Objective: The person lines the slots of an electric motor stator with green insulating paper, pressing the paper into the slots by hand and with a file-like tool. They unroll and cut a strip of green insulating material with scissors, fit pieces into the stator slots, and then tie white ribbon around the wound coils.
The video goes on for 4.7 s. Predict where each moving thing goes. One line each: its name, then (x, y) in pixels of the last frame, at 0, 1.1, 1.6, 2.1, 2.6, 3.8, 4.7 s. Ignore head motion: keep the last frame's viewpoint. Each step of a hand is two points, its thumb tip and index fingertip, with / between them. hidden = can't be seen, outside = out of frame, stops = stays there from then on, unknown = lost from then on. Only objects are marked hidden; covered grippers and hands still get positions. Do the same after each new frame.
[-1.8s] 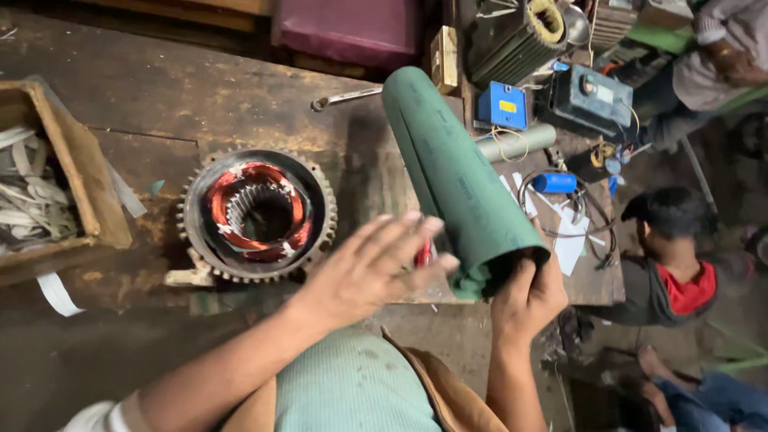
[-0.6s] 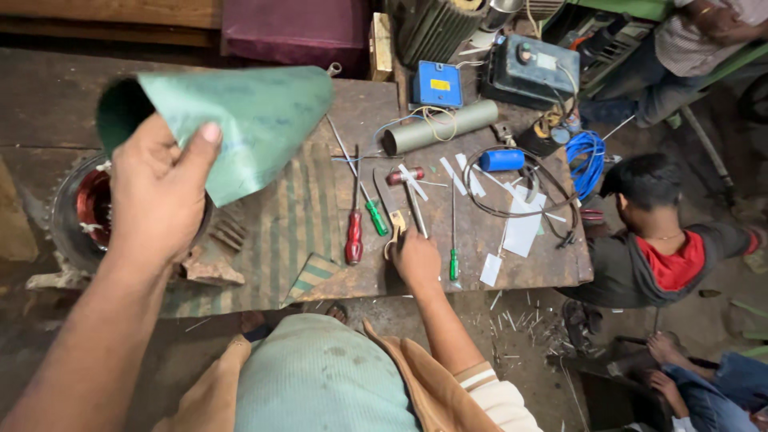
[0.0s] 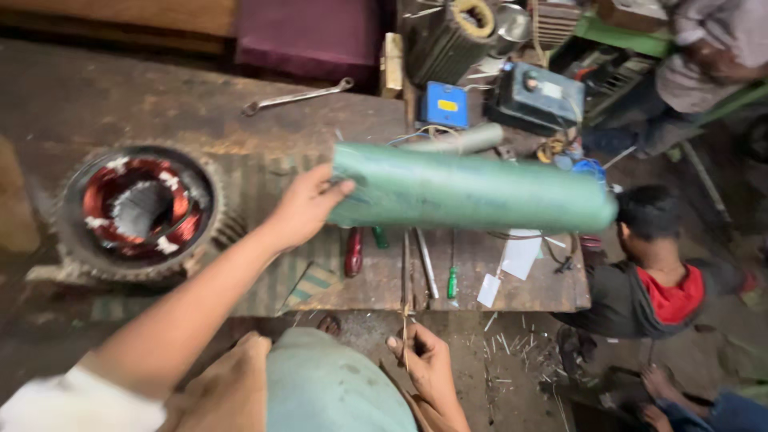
roll of green insulating paper: (470, 190) (431, 219) (432, 206) (433, 219) (433, 216) (429, 201) (420, 194)
brass-handled scissors: (406, 306) (368, 291) (374, 295) (372, 300) (368, 276) (368, 249) (367, 252)
left hand: (357, 182)/(363, 170) (354, 232)/(356, 202) (353, 230)/(340, 172) (354, 243)/(347, 202) (352, 248)/(346, 193) (343, 220)/(338, 175) (341, 234)/(340, 181)
right hand: (388, 344)/(399, 349) (364, 326)/(358, 335) (374, 340)/(364, 348) (363, 340)/(366, 353) (374, 324)/(360, 341) (368, 339)/(365, 345) (370, 322)/(355, 324)

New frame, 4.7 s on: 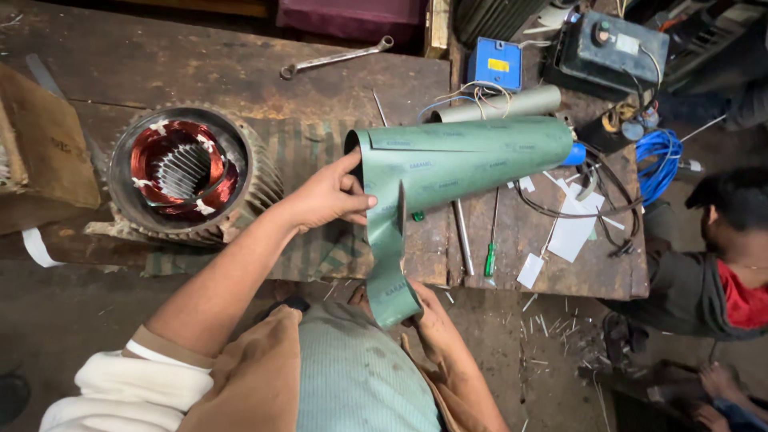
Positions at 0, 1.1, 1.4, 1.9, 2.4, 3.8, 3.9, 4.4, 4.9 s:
roll of green insulating paper: (462, 162) (453, 160) (462, 175) (458, 164) (464, 161) (444, 150) (448, 152) (462, 157) (460, 158)
brass-handled scissors: (402, 222) (389, 217) (391, 226) (391, 228) hidden hidden (380, 178) (376, 181) (374, 174)
left hand: (375, 202)/(377, 146) (366, 193)/(363, 142) (367, 167)/(359, 124) (365, 191)/(351, 130) (376, 171)/(379, 129) (344, 177)/(342, 124) (344, 163)/(344, 117) (347, 168)/(343, 113) (337, 152)/(325, 91)
right hand: (402, 294)/(388, 295) (393, 300)/(380, 293) (388, 318)/(382, 310) (385, 294)/(376, 287) (410, 303)/(399, 294) (394, 282)/(389, 270) (397, 289)/(393, 273) (387, 262)/(379, 240) (385, 243)/(371, 232)

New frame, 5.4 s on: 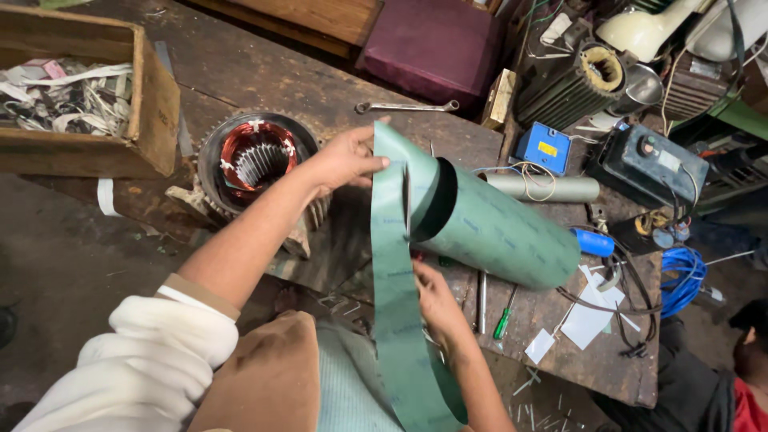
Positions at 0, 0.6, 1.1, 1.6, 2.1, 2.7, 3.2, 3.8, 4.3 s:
roll of green insulating paper: (494, 228) (497, 230) (490, 220) (519, 258) (550, 253) (573, 237) stops
brass-handled scissors: (408, 216) (405, 208) (439, 259) (466, 300) (469, 310) stops
green insulating paper strip: hidden (380, 310) (411, 313) (433, 308) (430, 318) (342, 221) (282, 150) (248, 97) (290, 186)
left hand: (400, 157)/(401, 117) (399, 173)/(407, 153) (375, 182)/(385, 178) (453, 246)/(457, 250) (439, 302)/(445, 301) (325, 239)/(332, 220) (190, 128)/(187, 124) (193, 100)/(179, 81) (304, 208)/(311, 202)
right hand: (406, 272)/(399, 270) (403, 231)/(393, 251) (417, 328)/(418, 326) (475, 322)/(484, 310) (515, 273)/(540, 273) (355, 267)/(363, 224) (336, 177)/(329, 155) (305, 123)/(314, 112) (315, 225)/(327, 211)

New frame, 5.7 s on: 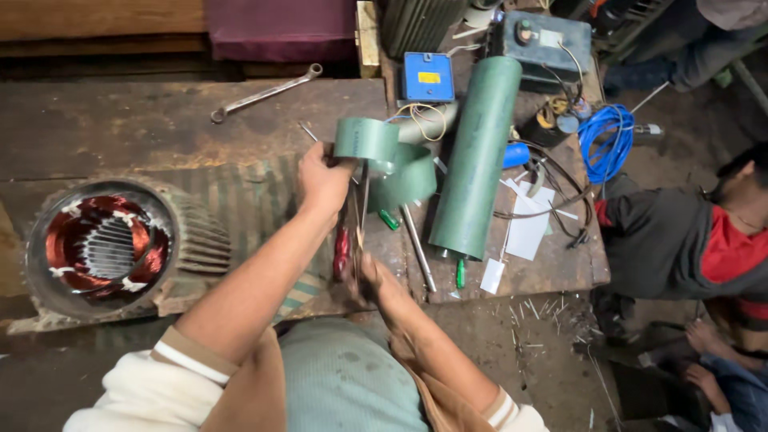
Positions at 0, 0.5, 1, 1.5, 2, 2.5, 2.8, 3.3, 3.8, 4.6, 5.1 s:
brass-handled scissors: (360, 230) (387, 197) (426, 212) (377, 217) (383, 227) (347, 282) (355, 282) (367, 270) (371, 274) (374, 274) (368, 268)
green insulating paper strip: (365, 138) (381, 128) (376, 234) (341, 221) (312, 199) (281, 174) (287, 171) (329, 208) (346, 240) (322, 267) (309, 292)
curled green paper offcut: (406, 178) (424, 178) (396, 148) stops
left hand: (360, 150)/(352, 141) (394, 138)/(381, 135) (353, 215)/(369, 202) (337, 221)/(349, 210) (310, 202)/(308, 202) (278, 178)/(275, 175) (279, 182)/(272, 161) (323, 218)/(319, 195) (337, 212)/(319, 183) (324, 232)/(326, 220) (328, 261)/(330, 254)
right hand: (366, 258)/(349, 278) (384, 219)/(381, 239) (397, 259)/(392, 246) (351, 265)/(364, 266) (357, 272)/(363, 267) (349, 355)/(347, 329) (348, 342)/(361, 333) (351, 324)/(363, 318) (363, 327)/(359, 316) (369, 327)/(376, 330) (383, 321)/(380, 321)

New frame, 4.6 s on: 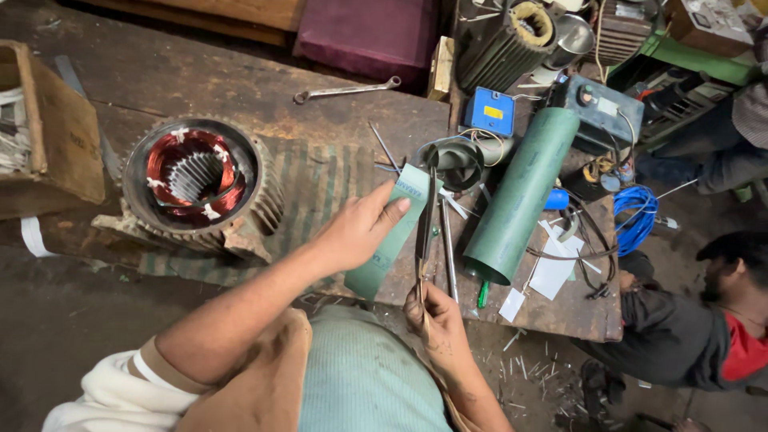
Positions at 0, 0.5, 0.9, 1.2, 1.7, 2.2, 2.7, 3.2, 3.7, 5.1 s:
brass-handled scissors: (424, 258) (427, 249) (427, 255) (434, 232) (432, 240) (419, 260) (427, 285) (427, 271) (416, 263) (416, 263)
green insulating paper strip: (390, 234) (368, 256) (356, 250) (408, 229) (391, 253) (384, 252) (379, 260) (345, 250) (276, 187) (130, 118)
left hand: (404, 202)/(400, 196) (395, 231)/(391, 230) (389, 230)/(389, 231) (400, 266)/(418, 267) (414, 206)/(413, 213) (409, 217)/(401, 214) (404, 241)/(395, 233) (374, 219)/(359, 207) (232, 182)/(227, 147) (97, 136)/(89, 125)
right hand: (408, 304)/(409, 312) (431, 295)/(418, 302) (420, 302)/(427, 308) (436, 272)/(419, 280) (412, 280)/(405, 282) (414, 318)/(416, 313) (422, 335)/(438, 332) (427, 304)/(441, 307) (308, 207)/(312, 183) (175, 105)/(163, 99)

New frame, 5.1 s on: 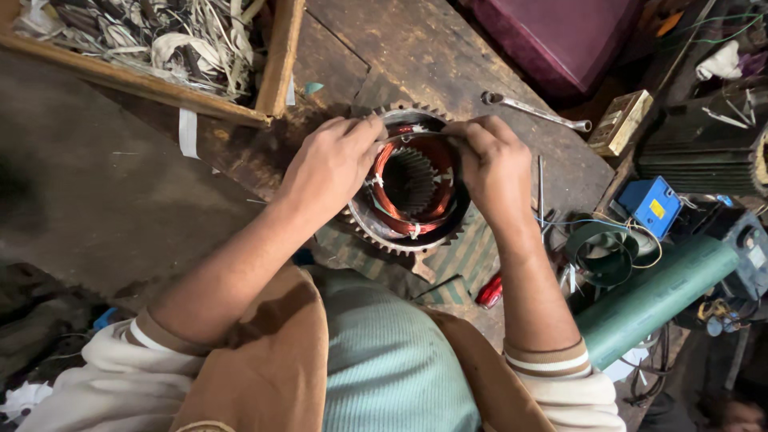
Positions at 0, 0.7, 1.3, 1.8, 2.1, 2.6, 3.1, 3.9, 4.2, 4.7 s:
left hand: (377, 142)/(377, 129) (405, 139)/(395, 134) (410, 143)/(392, 139) (402, 145)/(394, 144) (395, 148)/(383, 145) (403, 138)/(378, 142) (382, 135)/(385, 125) (379, 138)/(384, 116) (387, 133)/(389, 123) (371, 159)/(384, 135)
right hand: (459, 139)/(452, 127) (438, 143)/(435, 131) (434, 141)/(441, 129) (443, 140)/(449, 132) (433, 135)/(438, 122) (435, 138)/(444, 126) (435, 133)/(443, 127) (444, 135)/(460, 137) (439, 132)/(458, 136) (474, 97)/(501, 76)

